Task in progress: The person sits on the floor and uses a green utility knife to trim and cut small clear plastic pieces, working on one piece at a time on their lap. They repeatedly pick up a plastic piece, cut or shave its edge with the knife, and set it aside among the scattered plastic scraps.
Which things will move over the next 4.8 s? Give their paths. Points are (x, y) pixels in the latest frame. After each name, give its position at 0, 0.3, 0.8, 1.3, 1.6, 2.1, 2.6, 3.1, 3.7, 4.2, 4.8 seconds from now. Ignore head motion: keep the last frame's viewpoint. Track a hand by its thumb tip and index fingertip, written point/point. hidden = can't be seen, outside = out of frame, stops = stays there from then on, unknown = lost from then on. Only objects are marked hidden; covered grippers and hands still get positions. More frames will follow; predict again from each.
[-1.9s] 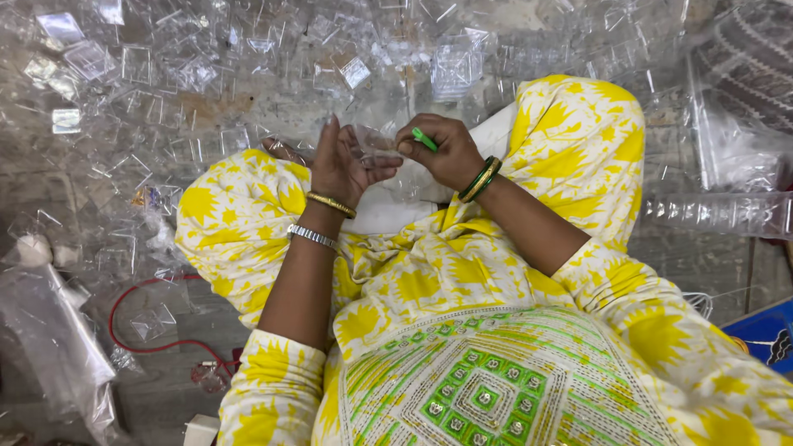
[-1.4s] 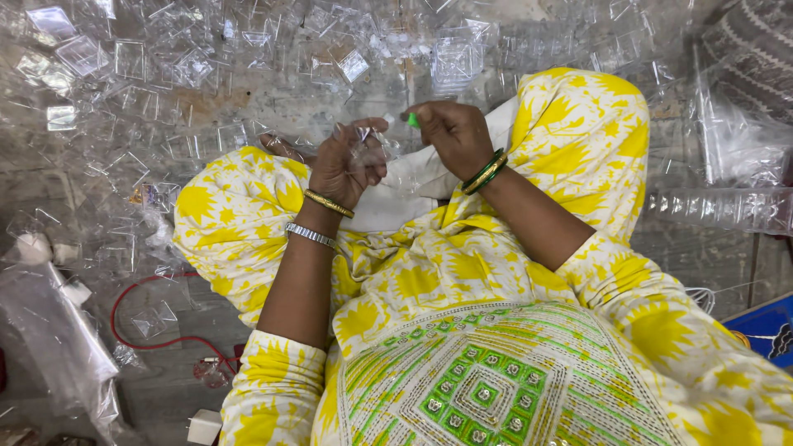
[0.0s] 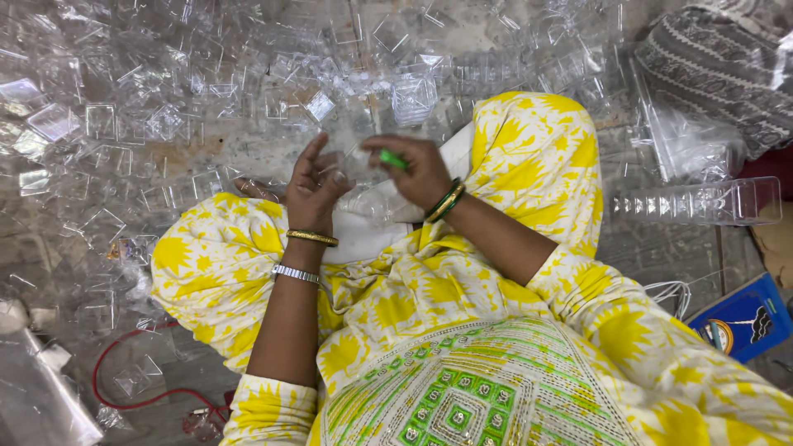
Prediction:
green utility knife: (393, 159) (428, 110) (381, 180) (380, 153) (385, 145) (392, 142) (394, 140) (398, 144) (408, 140) (383, 145) (380, 149)
small clear plastic box piece: (356, 165) (417, 84) (418, 77) hidden hidden hidden hidden hidden hidden hidden hidden
small clear plastic box piece: hidden hidden hidden hidden hidden hidden (282, 130) (361, 158) (360, 165) (349, 170) (346, 175)
left hand: (341, 175)/(324, 142) (329, 161)/(325, 144) (239, 117)/(215, 111) (296, 171)/(268, 132) (290, 166)/(247, 141) (282, 152)/(255, 127) (293, 142)/(281, 126) (338, 154)/(342, 149) (334, 153)/(358, 167) (325, 155)/(349, 169) (326, 159)/(345, 166)
right hand: (372, 161)/(365, 143) (436, 103)/(421, 85) (385, 175)/(364, 161) (376, 160)/(369, 154) (380, 153)/(374, 148) (386, 152)/(379, 146) (386, 149)/(380, 142) (376, 148)/(370, 138) (386, 144)/(384, 156) (389, 141)/(399, 154) (386, 149)/(398, 160)

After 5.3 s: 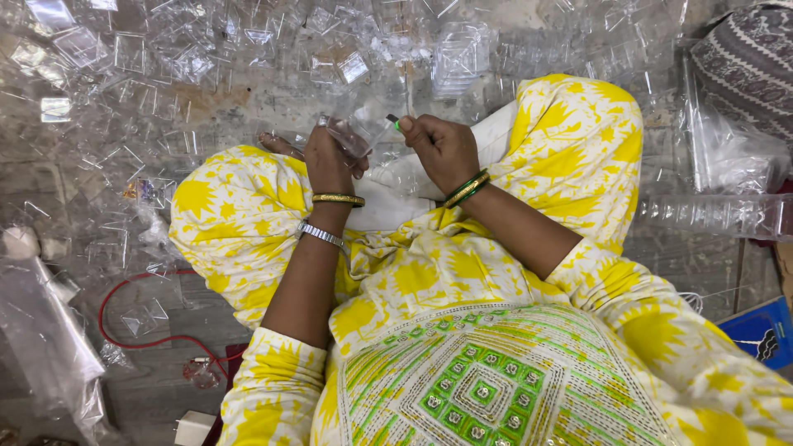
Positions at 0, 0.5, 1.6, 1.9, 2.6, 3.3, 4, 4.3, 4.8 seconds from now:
green utility knife: (396, 123) (394, 148) (397, 123) (391, 134) (390, 129) (427, 129) (422, 123) (404, 122) (391, 142)
small clear plastic box piece: (353, 135) (350, 136) (350, 141) (348, 143) (347, 143) (376, 147) (372, 145) (357, 145) (349, 138)
left hand: (322, 121)/(346, 131) (325, 124)/(341, 127) (327, 121)/(337, 127) (323, 127)/(331, 125) (322, 124)/(330, 121) (348, 124)/(363, 131) (340, 126)/(343, 134) (340, 124)/(343, 126) (325, 122)/(334, 133)
right hand: (404, 123)/(411, 142) (391, 147)/(394, 163) (407, 125)/(409, 140) (399, 132)/(412, 151) (396, 132)/(414, 151) (402, 133)/(411, 132) (400, 142)/(411, 154) (413, 120)/(409, 138) (400, 139)/(403, 156)

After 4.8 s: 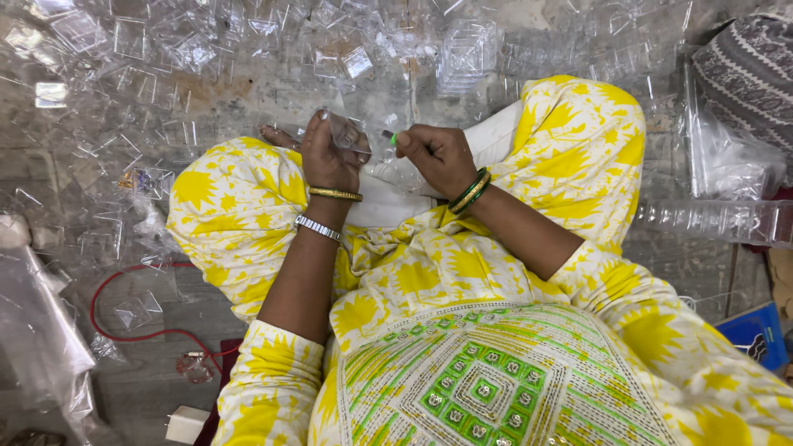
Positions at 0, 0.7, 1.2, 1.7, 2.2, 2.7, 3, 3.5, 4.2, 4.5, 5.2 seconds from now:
green utility knife: (392, 139) (423, 133) (420, 142) (429, 125) (443, 115) (423, 131) (398, 134) (393, 134) (396, 137) (395, 135) (390, 138)
small clear plastic box piece: (349, 134) (370, 131) (371, 142) (376, 111) (383, 117) (371, 141) (365, 135) stops
left hand: (326, 117)/(334, 128) (327, 110)/(343, 127) (317, 107)/(348, 144) (323, 109)/(347, 124) (335, 114)/(349, 117) (339, 105)/(377, 112) (343, 108)/(352, 109) (340, 107)/(355, 108) (337, 107)/(354, 97) (337, 106)/(360, 95) (330, 109)/(357, 95)
right hand: (401, 136)/(404, 153) (397, 142)/(402, 119) (397, 149)/(396, 150) (403, 131)/(398, 128) (417, 114)/(411, 123) (401, 135)/(403, 108) (399, 138)/(404, 131) (394, 146)/(401, 134) (400, 148)/(403, 138) (402, 144)/(404, 134) (395, 148)/(398, 138)

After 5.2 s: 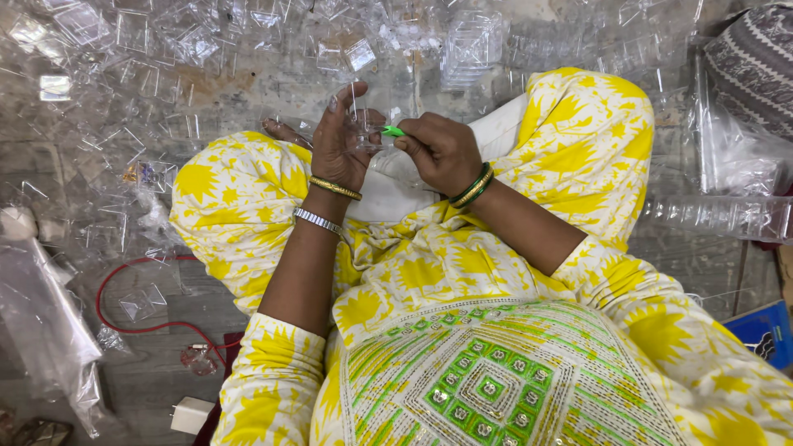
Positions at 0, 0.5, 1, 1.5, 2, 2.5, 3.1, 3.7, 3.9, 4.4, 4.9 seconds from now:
green utility knife: (393, 131) (399, 135) (403, 129) (397, 125) (395, 127) (394, 123) (405, 121) (428, 140) (416, 145) (441, 114) (433, 130)
small clear plastic box piece: (363, 126) (364, 128) (365, 124) (370, 129) (367, 129) (367, 127) (368, 131) (387, 119) (387, 127) (375, 132) (391, 136)
left hand: (333, 101)/(360, 88) (341, 101)/(364, 83) (343, 98)/(357, 85) (344, 94)/(368, 95) (339, 96)/(366, 101) (328, 95)/(367, 99) (341, 95)/(368, 108) (361, 104)/(380, 121) (361, 111)/(377, 128) (341, 107)/(360, 111) (370, 105)/(371, 108)
right hand: (398, 142)/(401, 131) (404, 144)/(406, 135) (407, 136)/(408, 127) (405, 135)/(405, 124) (404, 137)/(400, 125) (403, 134)/(400, 118) (411, 133)/(405, 113) (404, 136)/(415, 94) (392, 143)/(403, 101) (410, 118)/(415, 107) (404, 141)/(406, 100)

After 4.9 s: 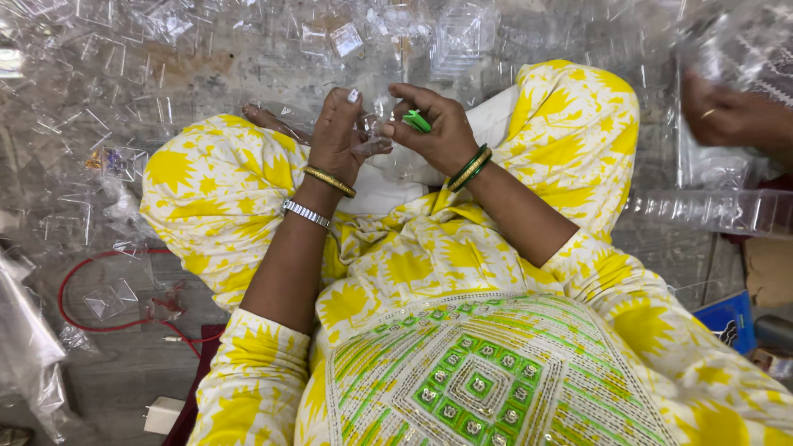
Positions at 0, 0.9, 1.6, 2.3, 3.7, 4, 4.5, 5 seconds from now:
green utility knife: (418, 121) (421, 121) (420, 124) (420, 122) (467, 41) (465, 60) (401, 111) (381, 93)
small clear plastic box piece: (375, 126) (379, 125) (381, 127) (379, 123) (465, 2) (463, 27) (463, 38) hidden
left hand: (354, 95)/(355, 97) (364, 101)/(359, 107) (367, 100)/(361, 107) (363, 97)/(358, 105) (326, 95)/(337, 100) (340, 100)/(342, 104) (356, 123)/(344, 114) (338, 104)/(318, 45)
right hand: (388, 132)/(391, 90) (388, 140)/(393, 87) (390, 139)/(396, 89) (393, 134)/(394, 84) (480, 37)/(460, 23) (482, 60)/(461, 36) (375, 111)/(381, 117) (363, 97)/(366, 111)

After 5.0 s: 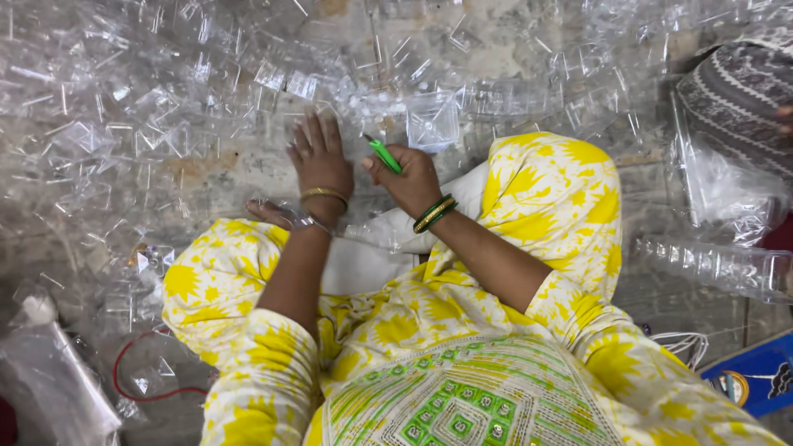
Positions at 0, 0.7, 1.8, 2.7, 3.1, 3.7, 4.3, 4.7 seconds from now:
green utility knife: (384, 155) (392, 150) (432, 145) (427, 156) (430, 158) (427, 159) (472, 142) (487, 139)
small clear plastic box piece: hidden (347, 154) (388, 175) (380, 176) (370, 177) (362, 177) (429, 100) (443, 111)
left hand: (350, 161)/(327, 114) (362, 177)/(326, 154) (374, 200)/(375, 168) (344, 170)/(343, 170) (331, 157)/(343, 175) (319, 148)/(340, 171) (324, 161)/(335, 189) (327, 163)/(334, 177)
right hand: (368, 162)/(373, 172) (377, 161)/(385, 172) (403, 164)/(407, 156) (399, 161)/(401, 170) (404, 165)/(401, 175) (395, 176)/(385, 167) (448, 146)/(438, 131) (468, 136)/(453, 118)

